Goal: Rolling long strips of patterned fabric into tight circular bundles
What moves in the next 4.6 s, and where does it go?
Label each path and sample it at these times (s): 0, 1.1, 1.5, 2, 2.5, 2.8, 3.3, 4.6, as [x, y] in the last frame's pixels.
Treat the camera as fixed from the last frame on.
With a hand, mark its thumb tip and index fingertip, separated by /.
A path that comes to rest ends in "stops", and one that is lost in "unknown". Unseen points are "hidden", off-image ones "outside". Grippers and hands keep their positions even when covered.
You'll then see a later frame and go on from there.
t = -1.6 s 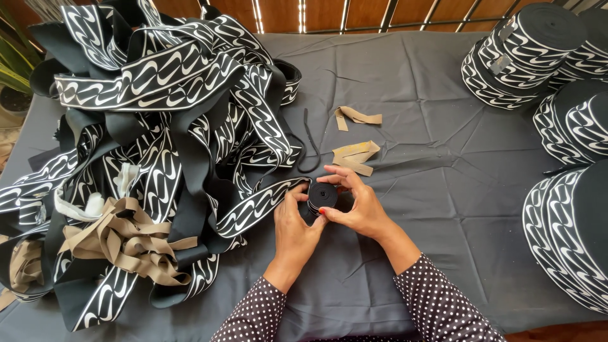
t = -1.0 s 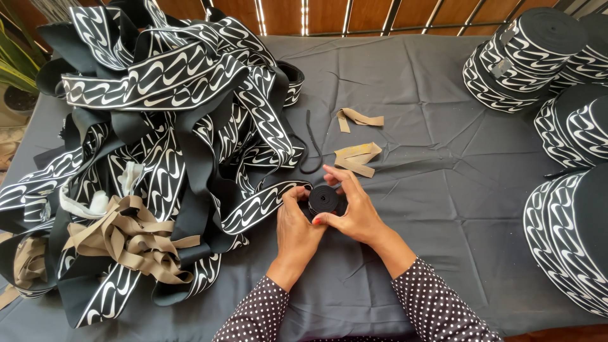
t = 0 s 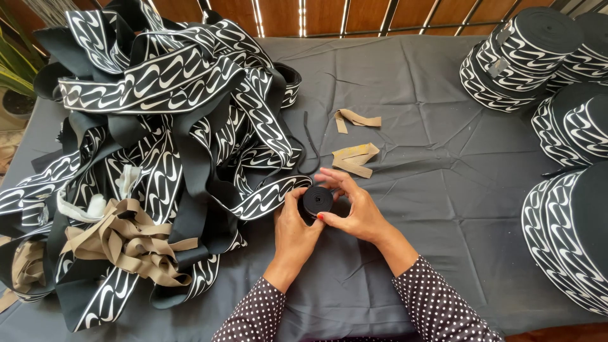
small roll of black-and-white patterned fabric strip: [317, 201] [317, 201] [320, 202] [321, 199] [322, 198] [325, 196] [327, 194] [317, 201]
right hand: [317, 214]/[322, 169] [308, 217]/[316, 173] [318, 217]/[321, 173] [314, 213]/[321, 172] [313, 219]/[319, 174] [317, 207]/[325, 172] [321, 207]/[325, 172] [315, 221]/[309, 178]

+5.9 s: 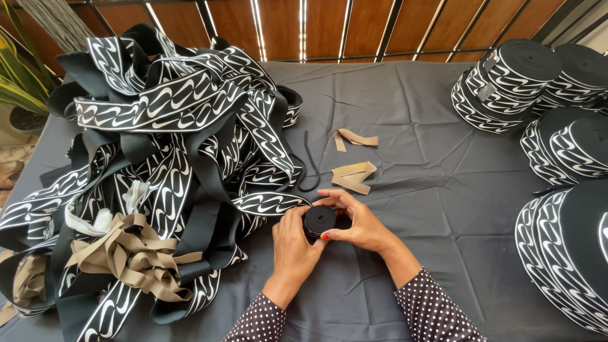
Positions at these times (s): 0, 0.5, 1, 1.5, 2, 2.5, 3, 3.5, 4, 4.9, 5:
small roll of black-and-white patterned fabric strip: [319, 221] [315, 218] [314, 217] [317, 217] [320, 215] [328, 214] [334, 206] [314, 214] [313, 225] stops
left hand: [325, 236]/[310, 211] [323, 232]/[304, 212] [324, 227]/[302, 209] [328, 229]/[305, 209] [318, 231]/[306, 210] [338, 232]/[308, 202] [338, 235]/[321, 213] [321, 222]/[310, 206] [326, 231]/[306, 207] [335, 235]/[306, 218] [337, 236]/[305, 218]
right hand: [322, 235]/[318, 193] [317, 233]/[310, 193] [312, 240]/[314, 193] [316, 237]/[326, 185] [310, 229]/[322, 186] [335, 205]/[332, 184] [352, 199]/[340, 182] [330, 222]/[326, 191] [323, 218]/[325, 214] [333, 226]/[324, 206] [330, 226]/[324, 209]

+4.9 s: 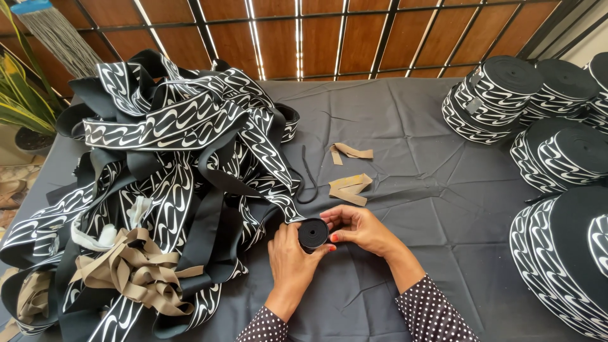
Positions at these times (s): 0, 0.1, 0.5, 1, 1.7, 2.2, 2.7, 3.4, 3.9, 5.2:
small roll of black-and-white patterned fabric strip: [313, 235] [313, 235] [319, 234] [320, 234] [321, 235] [325, 236] [327, 233] [326, 234] [326, 235] [334, 218]
left hand: [334, 246]/[304, 230] [335, 247]/[304, 229] [330, 249]/[312, 223] [333, 248]/[308, 231] [333, 247]/[310, 228] [327, 253]/[304, 219] [324, 253]/[309, 219] [325, 251]/[316, 222] [324, 251]/[309, 226] [318, 232]/[309, 210]
right hand: [331, 237]/[322, 217] [328, 238]/[322, 221] [335, 236]/[321, 219] [335, 242]/[318, 214] [335, 238]/[319, 216] [326, 258]/[315, 223] [326, 252]/[319, 215] [321, 259]/[319, 199] [322, 260]/[317, 223] [322, 236]/[332, 197]

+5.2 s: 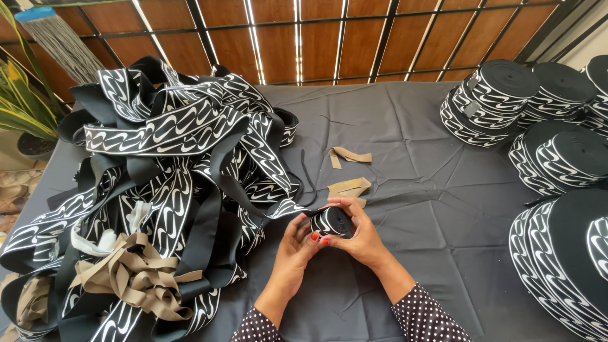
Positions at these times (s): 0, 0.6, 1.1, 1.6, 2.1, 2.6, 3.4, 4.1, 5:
small roll of black-and-white patterned fabric strip: [332, 222] [335, 221] [325, 227] [319, 232] [329, 245] [333, 261] [331, 236] [332, 236] [327, 241]
left hand: [316, 236]/[307, 214] [319, 238]/[319, 218] [315, 236]/[310, 211] [310, 231]/[308, 213] [300, 230]/[288, 208] [253, 186]/[268, 168] [177, 262]/[184, 296] [312, 269]/[302, 248] [302, 241]/[301, 244]
right hand: [320, 240]/[329, 202] [318, 231]/[339, 208] [311, 250]/[326, 212] [317, 238]/[328, 214] [328, 258]/[318, 215] [338, 277]/[321, 242] [331, 254]/[322, 223] [329, 253]/[320, 224] [323, 263]/[316, 230]

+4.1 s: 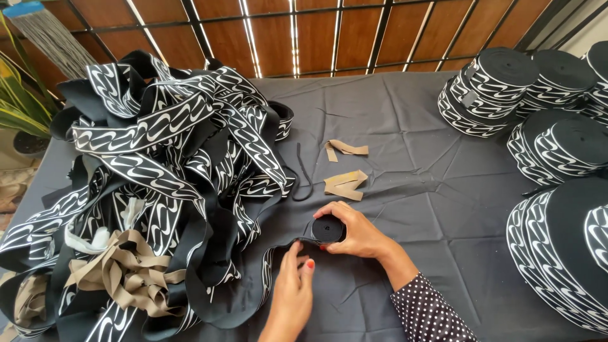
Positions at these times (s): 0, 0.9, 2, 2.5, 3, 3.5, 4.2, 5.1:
small roll of black-and-white patterned fabric strip: [328, 231] [323, 235] [325, 238] [322, 234] [316, 232] [320, 229] [317, 215] [319, 226]
left hand: [309, 263]/[298, 243] [298, 237]/[298, 239] [301, 240]/[307, 235] [328, 251]/[309, 226] [322, 246]/[301, 227] [329, 249]/[304, 227] [317, 252]/[302, 218] [298, 242]/[302, 215]
right hand: [325, 248]/[316, 219] [318, 258]/[311, 225] [319, 254]/[322, 221] [325, 232]/[307, 210] [309, 258]/[314, 198] [318, 245]/[318, 195] [314, 237]/[315, 197] [317, 244]/[316, 197]

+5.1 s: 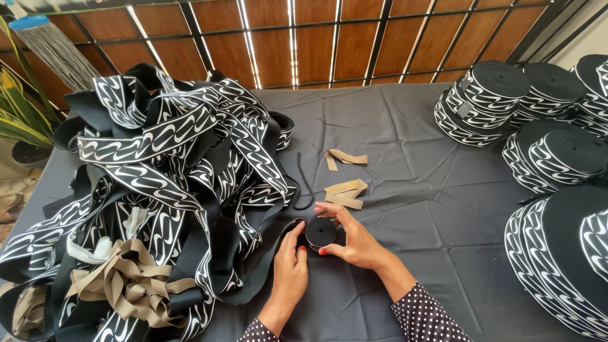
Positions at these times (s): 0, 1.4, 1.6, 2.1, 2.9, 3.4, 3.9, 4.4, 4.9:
left hand: [300, 249]/[304, 223] [327, 257]/[303, 238] [326, 257]/[305, 250] [324, 252]/[303, 231] [323, 249]/[300, 226] [312, 256]/[302, 229] [327, 256]/[304, 237] [327, 257]/[306, 233] [322, 257]/[303, 228]
right hand: [319, 252]/[317, 205] [319, 252]/[319, 210] [326, 254]/[318, 213] [328, 247]/[319, 208] [314, 249]/[313, 205] [304, 254]/[312, 207] [318, 257]/[313, 209] [325, 255]/[319, 201] [315, 260]/[304, 216]

